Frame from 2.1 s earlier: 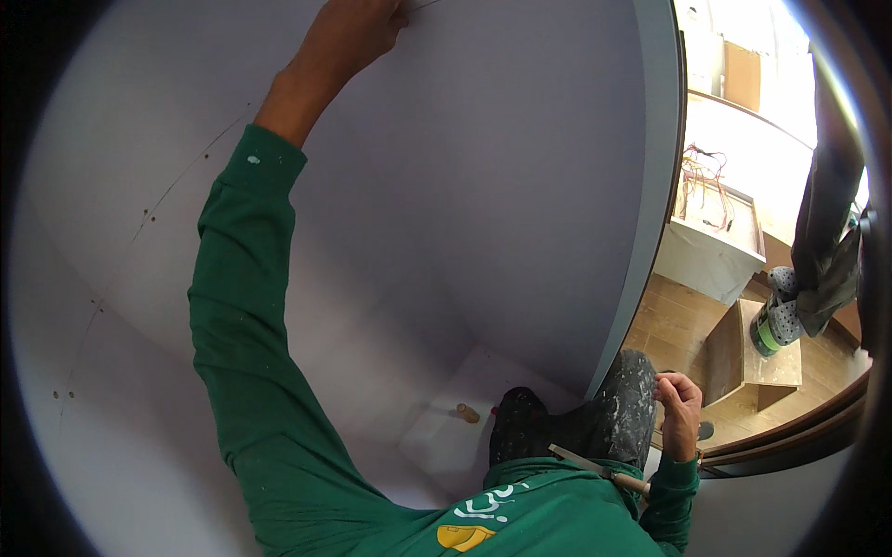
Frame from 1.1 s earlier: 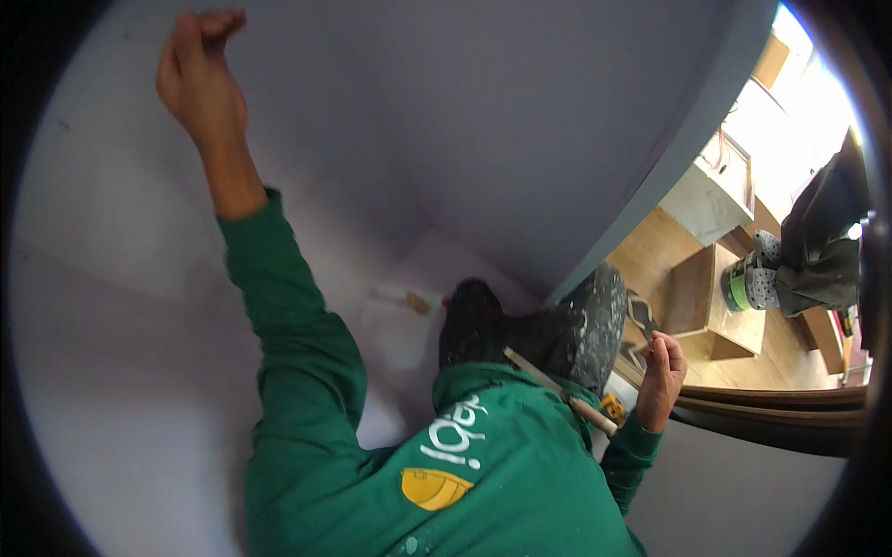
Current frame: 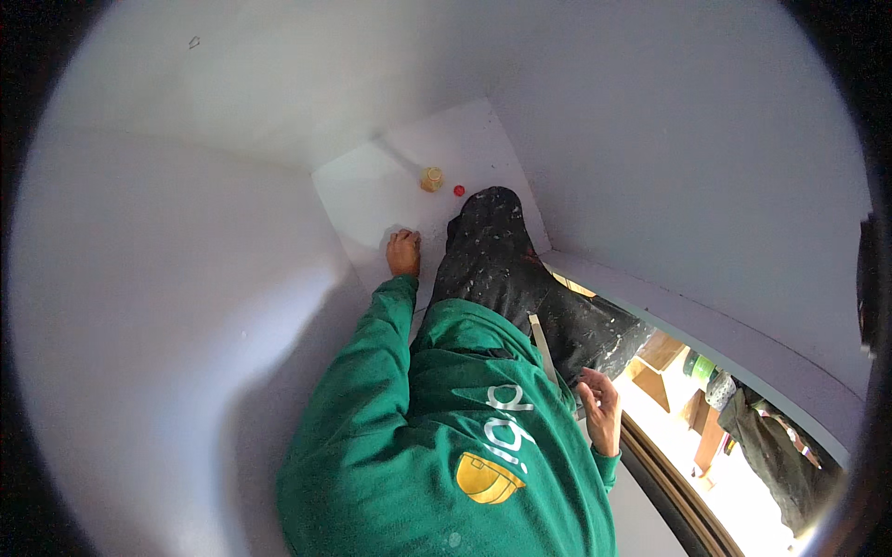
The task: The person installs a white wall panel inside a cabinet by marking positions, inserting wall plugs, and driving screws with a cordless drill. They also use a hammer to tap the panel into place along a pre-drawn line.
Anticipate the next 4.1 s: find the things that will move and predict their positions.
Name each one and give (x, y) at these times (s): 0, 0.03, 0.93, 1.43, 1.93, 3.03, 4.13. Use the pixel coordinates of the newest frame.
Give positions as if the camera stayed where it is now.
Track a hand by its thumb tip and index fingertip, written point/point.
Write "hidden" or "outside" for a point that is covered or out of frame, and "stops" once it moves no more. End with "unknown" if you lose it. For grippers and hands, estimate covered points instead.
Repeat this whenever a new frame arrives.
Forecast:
red bottle cap: (459, 189) (459, 189) (459, 189) (459, 189) (459, 189) (459, 189) (507, 169)
small white screw cap: hidden hidden hidden hidden (514, 167) (465, 168) (468, 163)
left hand: (418, 240)/(418, 234) (417, 239)/(418, 234) (408, 196)/(403, 194) (494, 142)/(498, 128) (500, 171)/(515, 163) (454, 169)/(464, 164) (460, 167)/(466, 158)
right hand: (582, 385)/(585, 373) (579, 386)/(582, 373) (581, 388)/(588, 376) (586, 373)/(589, 368) (565, 221)/(570, 217) (504, 179)/(509, 177) (505, 169)/(507, 169)

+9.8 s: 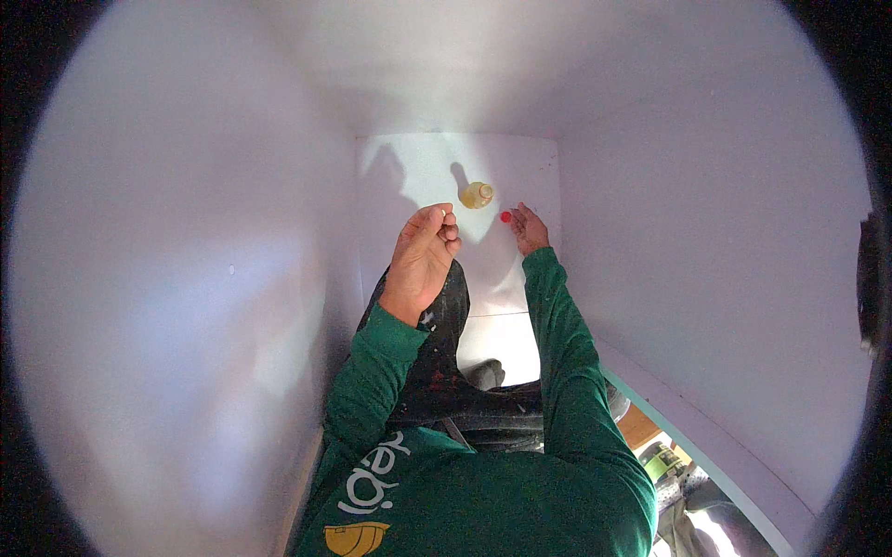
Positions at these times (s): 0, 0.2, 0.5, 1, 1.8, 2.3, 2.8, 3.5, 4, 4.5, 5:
small white screw cap: (443, 213) (444, 212) (444, 212) (463, 224) (694, 540) (738, 522) (748, 502) (759, 407) hidden hidden hidden
thin metal screw: hidden hidden (518, 199) (551, 225) (698, 534) (728, 525) (734, 518) hidden hidden hidden hidden
left hand: (430, 214)/(444, 208) (429, 214)/(443, 208) (428, 213)/(444, 207) (447, 228)/(466, 220) outside/(700, 524) (717, 541)/(741, 514) (741, 514)/(751, 493) (760, 406)/(759, 401) unknown
right hand: (520, 203)/(515, 204) (517, 201)/(512, 202) (528, 197)/(524, 200) (576, 228)/(569, 221) (678, 535)/outside (703, 527)/(726, 549) (707, 522)/(730, 542) outside (616, 404)/(615, 403) (608, 398)/(607, 397) unknown

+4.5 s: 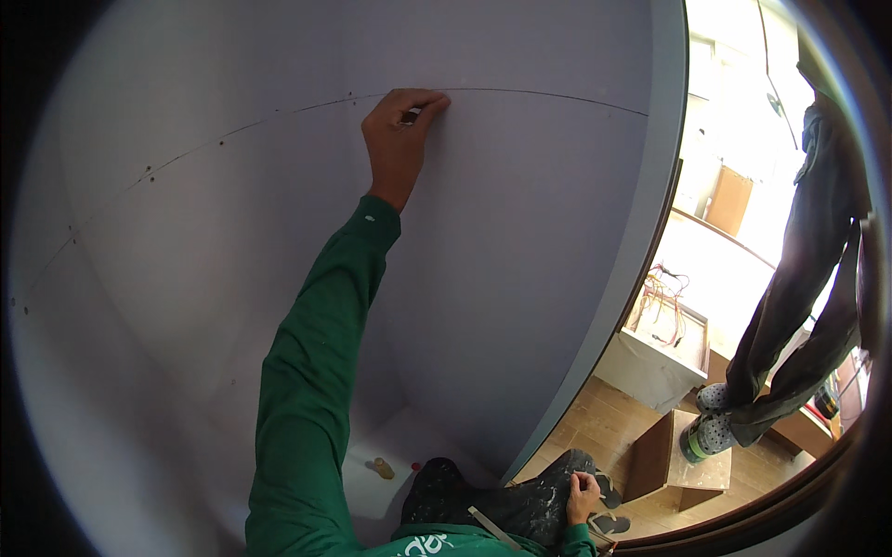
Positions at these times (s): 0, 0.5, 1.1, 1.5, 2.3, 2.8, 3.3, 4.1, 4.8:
left hand: (441, 101)/(443, 96) (451, 106)/(454, 98) (448, 104)/(437, 99) (449, 105)/(439, 101) (458, 98)/(440, 95) (450, 101)/(445, 100) (450, 100)/(443, 101) (425, 112)/(402, 71) (459, 280)/(458, 268)

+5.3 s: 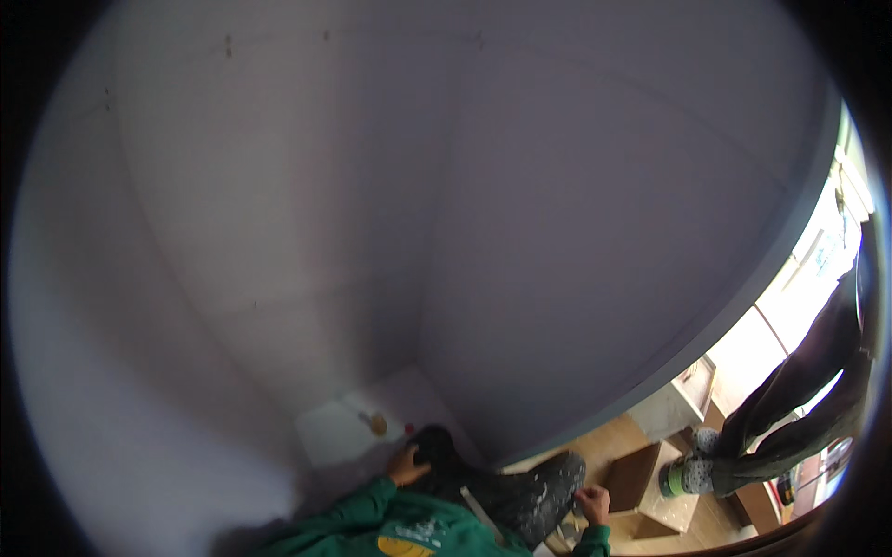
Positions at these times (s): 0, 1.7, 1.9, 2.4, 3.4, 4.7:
small white screw cap: hidden hidden hidden (332, 381) (458, 16) hidden
left hand: (430, 466)/(418, 445) (368, 461)/(366, 461) (369, 458)/(364, 451) (331, 385)/(332, 384) (459, 23)/(450, 9) (454, 29)/(451, 1)
right hand: (578, 493)/(581, 493) (548, 512)/(548, 512) (545, 506)/(546, 503) (546, 497)/(547, 494) (558, 492)/(556, 485) (556, 486)/(555, 482)

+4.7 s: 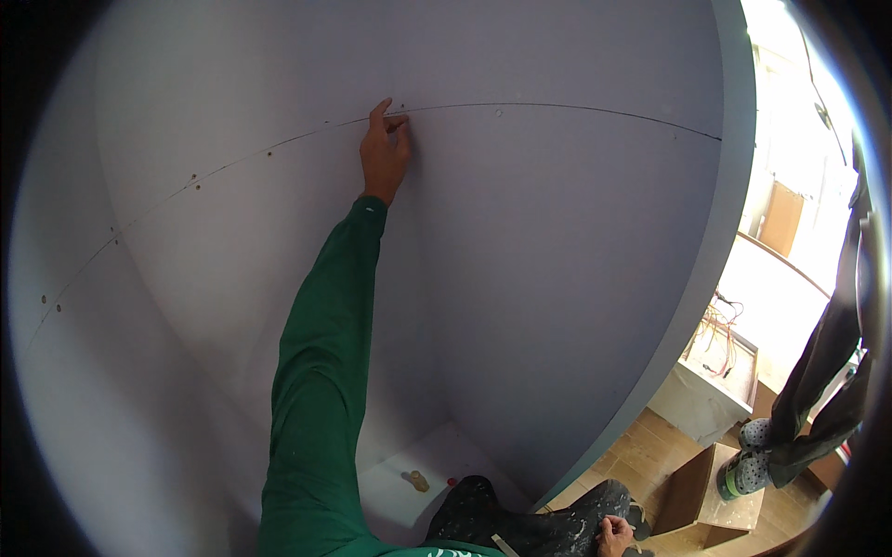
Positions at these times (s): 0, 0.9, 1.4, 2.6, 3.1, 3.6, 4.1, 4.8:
yellow and black cordless drill: hidden hidden hidden outside outside (639, 549) (645, 546) (671, 525)
left hand: (404, 126)/(392, 101) (406, 116)/(399, 97) (393, 153)/(387, 139) (519, 505)/(521, 511) outside/(597, 544) outside/(641, 537) outside/(650, 532) (626, 513)/(646, 474)
right hand: (608, 519)/(608, 515) (608, 518)/(607, 514) (637, 530)/(635, 527) outside outside (638, 553)/(657, 540) (665, 514)/(655, 517) (663, 514)/(653, 523)

